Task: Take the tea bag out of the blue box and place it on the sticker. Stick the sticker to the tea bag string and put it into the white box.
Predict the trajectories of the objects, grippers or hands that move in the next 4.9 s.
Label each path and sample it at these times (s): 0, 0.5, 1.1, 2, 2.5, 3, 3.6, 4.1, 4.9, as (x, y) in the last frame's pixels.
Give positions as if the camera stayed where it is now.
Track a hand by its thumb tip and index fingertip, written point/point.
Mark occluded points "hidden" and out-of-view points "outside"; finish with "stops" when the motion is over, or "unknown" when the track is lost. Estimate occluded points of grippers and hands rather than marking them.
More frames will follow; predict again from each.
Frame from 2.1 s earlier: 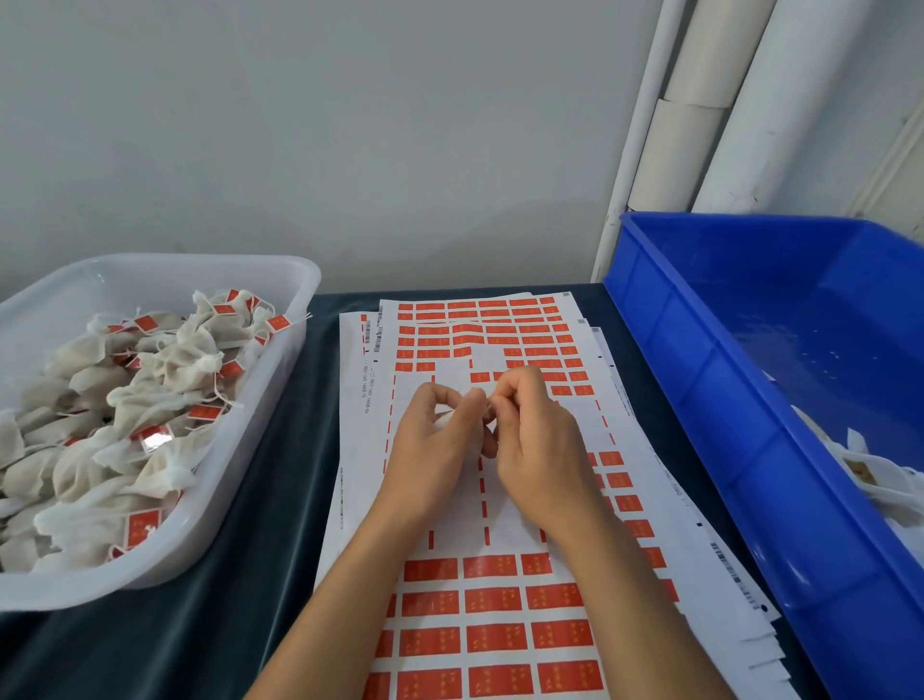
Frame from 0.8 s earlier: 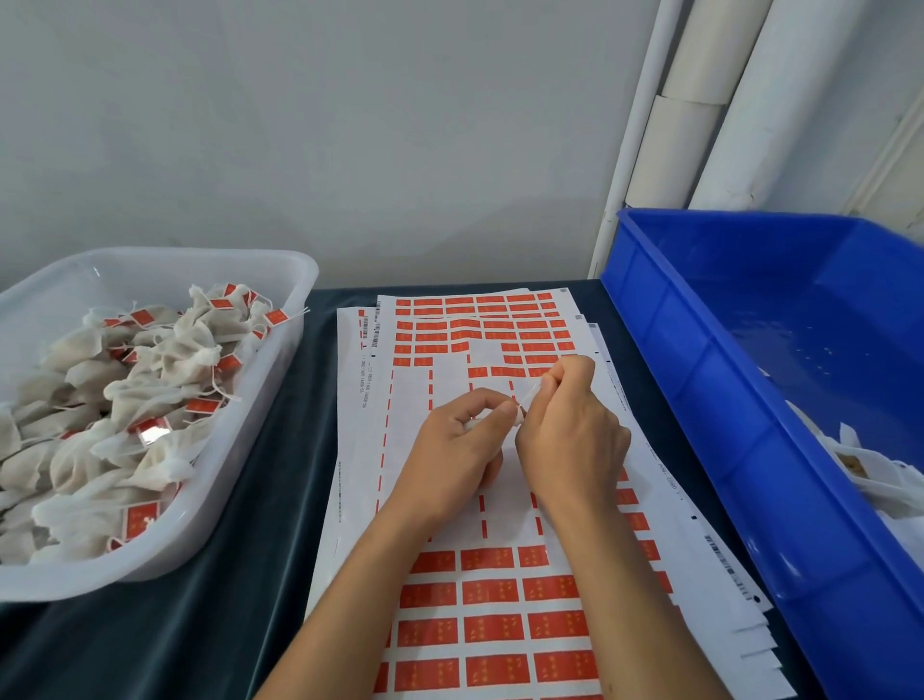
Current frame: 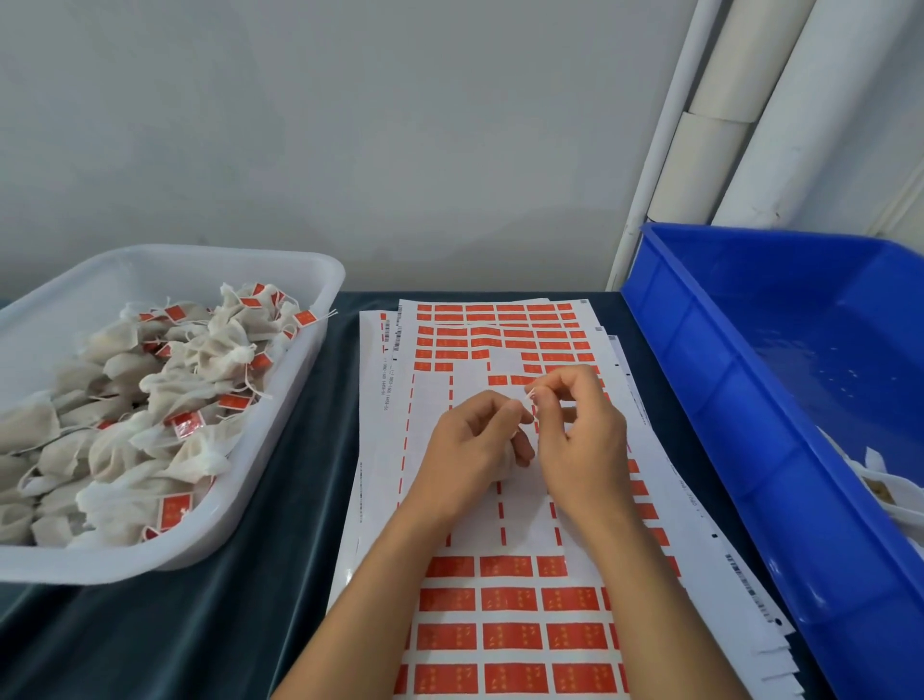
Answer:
left hand: (517, 399)/(533, 421) (497, 396)/(512, 418) (502, 400)/(509, 417) (514, 406)/(518, 421) stops
right hand: (535, 391)/(537, 389) (551, 384)/(549, 368) (653, 381)/(644, 384) (573, 447)/(606, 433) (573, 445)/(602, 423) (567, 454)/(596, 448) (562, 453)/(594, 453) (580, 450)/(598, 473) (593, 442)/(606, 459)

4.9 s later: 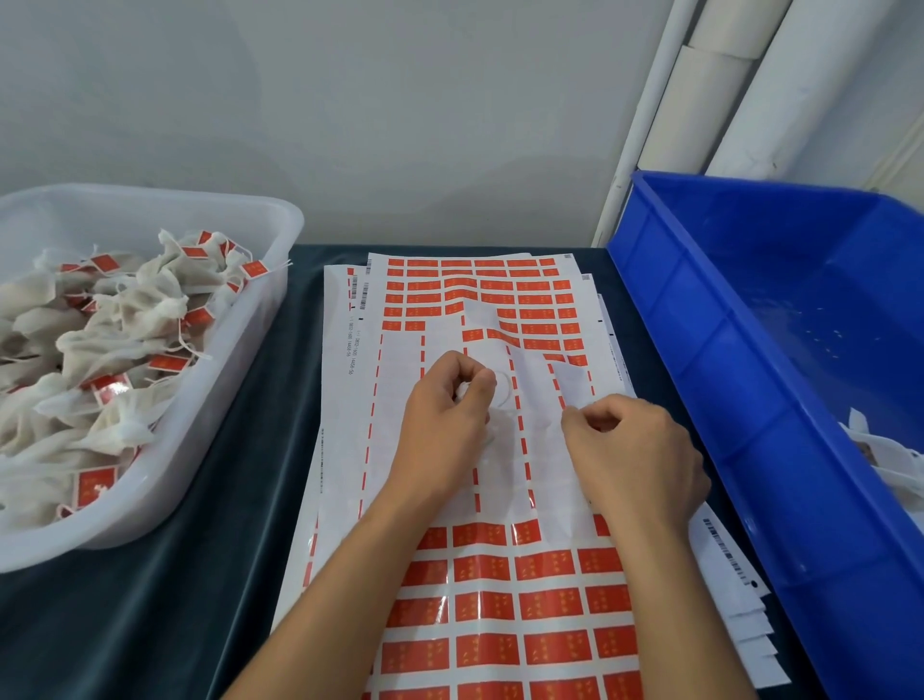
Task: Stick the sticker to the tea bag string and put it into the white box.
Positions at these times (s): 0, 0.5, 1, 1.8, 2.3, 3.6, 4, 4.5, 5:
white tea bag with string: (488, 433) (486, 433) (486, 433) (487, 433) (481, 429) (485, 435) (479, 441) stops
red sticker: hidden (593, 430) (603, 422) (620, 409) (579, 350) (534, 342) (549, 341) (613, 315) (521, 353)
left hand: (485, 368)/(491, 382) (483, 367)/(490, 383) (484, 368)/(491, 382) (482, 367)/(488, 381) (471, 356)/(485, 371) (486, 359)/(497, 376) (488, 360)/(497, 377) (477, 355)/(488, 373) (486, 357)/(497, 372)
right hand: (572, 404)/(585, 421) (562, 403)/(583, 419) (575, 403)/(586, 420) (647, 392)/(635, 405) (607, 346)/(594, 353) (525, 352)/(513, 332) (539, 349)/(529, 336) (587, 324)/(565, 321) (521, 351)/(508, 349)

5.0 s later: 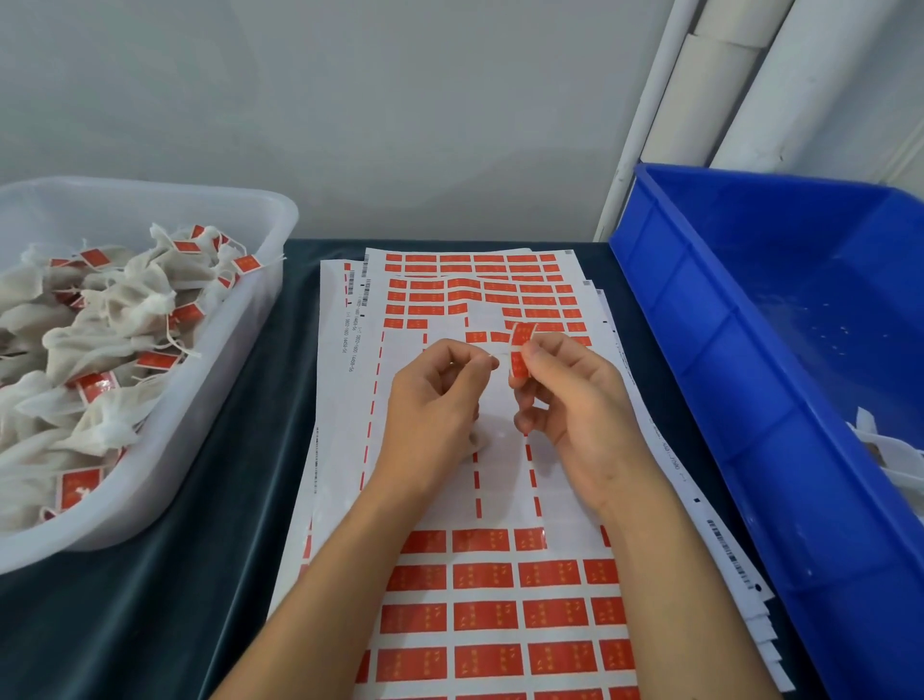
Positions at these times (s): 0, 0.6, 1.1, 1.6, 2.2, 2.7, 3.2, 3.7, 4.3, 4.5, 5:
white tea bag with string: (475, 440) (478, 442) (479, 441) (473, 438) (467, 442) (475, 440) (479, 440) (476, 439) (481, 439) (467, 399) (472, 400)
red sticker: (520, 351) (503, 354) (499, 352) (493, 352) (489, 357) (498, 363) (505, 366) (496, 360) (508, 352) (516, 351) (507, 360)
left hand: (484, 354)/(495, 370) (482, 354)/(501, 376) (474, 357)/(502, 375) (477, 350)/(499, 370) (484, 353)/(494, 377) (492, 358)/(496, 379) (499, 361)/(509, 384) (491, 356)/(497, 376) (489, 361)/(500, 347) (500, 367)/(493, 337) (504, 364)/(508, 345)
right hand: (520, 348)/(507, 347) (509, 350)/(499, 347) (505, 348)/(497, 348) (522, 337)/(506, 338) (517, 344)/(498, 352) (524, 337)/(509, 355) (534, 330)/(522, 354) (544, 328)/(518, 332) (521, 347)/(511, 356) (528, 345)/(519, 355) (514, 351)/(516, 326)

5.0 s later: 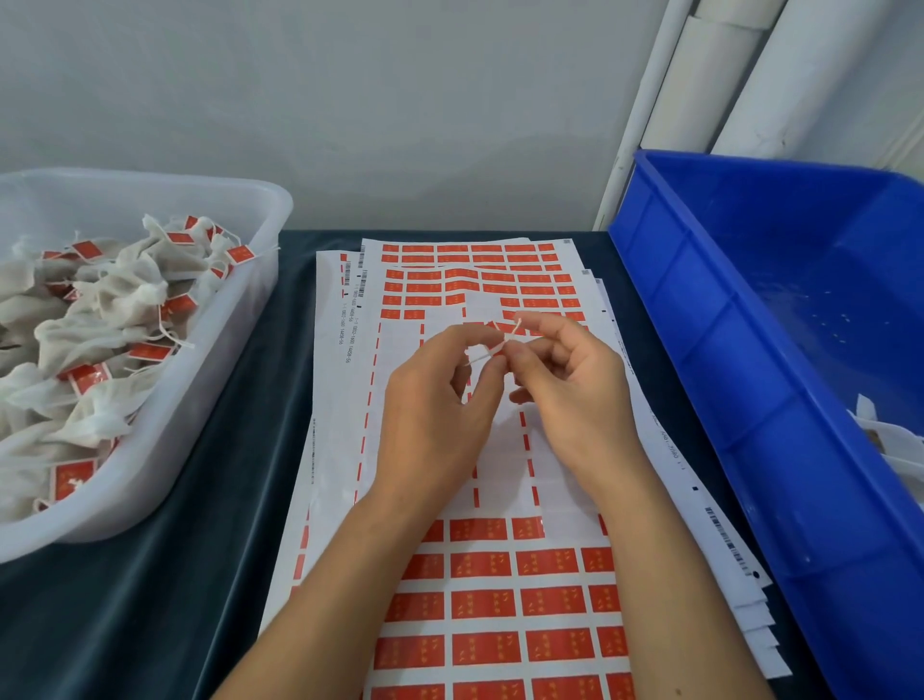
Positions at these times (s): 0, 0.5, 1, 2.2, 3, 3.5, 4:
white tea bag with string: (469, 390) (472, 392) (471, 393) hidden hidden hidden (461, 450)
red sticker: (504, 349) (512, 359) (510, 357) (514, 368) stops
left hand: (501, 354)/(504, 334) (507, 357)/(510, 339) (508, 357)/(505, 344) (506, 349)/(522, 360) (507, 352)/(523, 368) (506, 354)/(520, 371) (504, 351)/(511, 364)
right hand: (511, 340)/(513, 315) (524, 334)/(513, 337) (520, 334)/(515, 342) (522, 335)/(517, 339) (524, 335)/(518, 343) (523, 335)/(517, 343) (518, 343)/(512, 338)

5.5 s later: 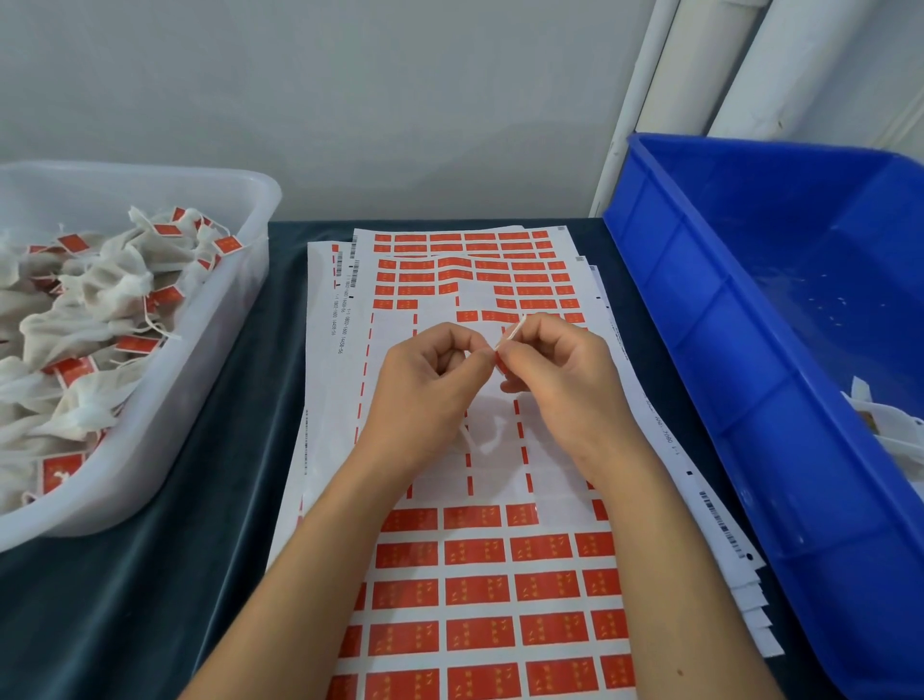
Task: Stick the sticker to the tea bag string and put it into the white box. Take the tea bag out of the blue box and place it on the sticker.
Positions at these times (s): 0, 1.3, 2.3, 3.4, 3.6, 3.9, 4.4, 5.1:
white tea bag with string: (462, 434) (463, 430) (452, 388) (49, 333) hidden hidden hidden hidden
left hand: (483, 347)/(494, 360) (472, 341)/(483, 359) (479, 378)/(478, 356) outside/(4, 299) (18, 414)/(72, 388) (143, 395)/(172, 346) (491, 437)/(495, 410) (493, 433)/(493, 404)
right hand: (501, 342)/(493, 354) (492, 340)/(482, 349) (503, 338)/(494, 355) (19, 347)/outside (44, 366)/(93, 340) (137, 355)/(127, 323) (471, 416)/(461, 408) (839, 340)/(869, 329)

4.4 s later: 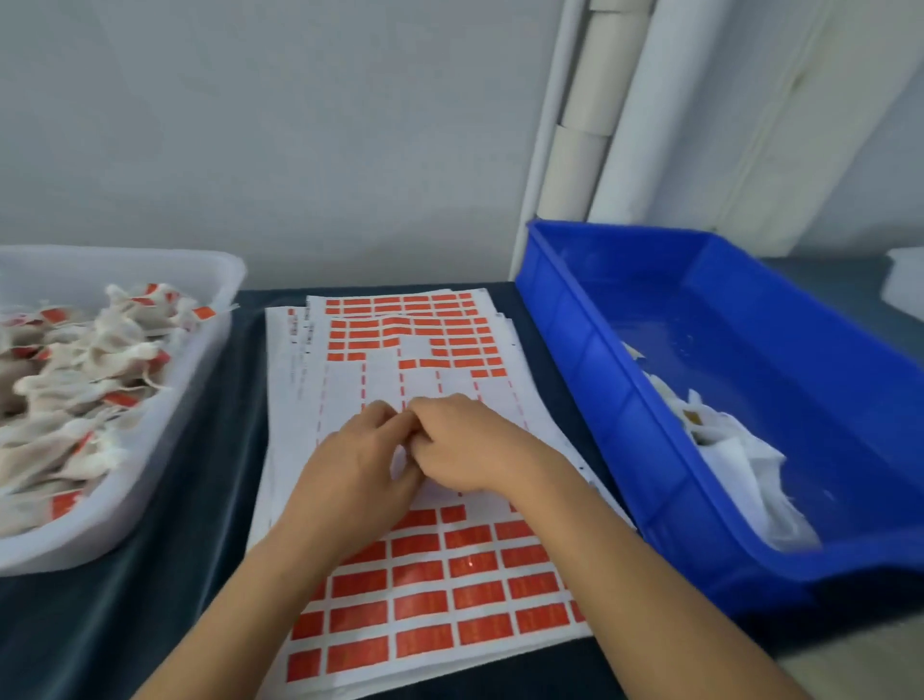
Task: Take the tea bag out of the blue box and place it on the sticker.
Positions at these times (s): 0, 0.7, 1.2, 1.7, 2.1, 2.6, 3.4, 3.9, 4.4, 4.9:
white tea bag with string: hidden (664, 393) (671, 401) (662, 348) (519, 355) (403, 423) (394, 425) (391, 427) (394, 426) (386, 432)
left hand: (427, 451)/(430, 430) (430, 451)/(430, 429) (428, 450)/(429, 428) (422, 445)/(426, 426) (407, 405)/(404, 365) (387, 397)/(395, 424) (374, 388)/(379, 416) (375, 388)/(383, 410) (375, 386)/(386, 409) (379, 387)/(397, 395)
right hand: (411, 436)/(403, 433) (660, 363)/(679, 354) (705, 412)/(703, 402) (681, 306)/(670, 309) (500, 317)/(493, 329) (409, 390)/(411, 378) (436, 360)/(427, 378) (455, 367)/(440, 358) (424, 395)/(422, 403) (423, 372)/(421, 385)

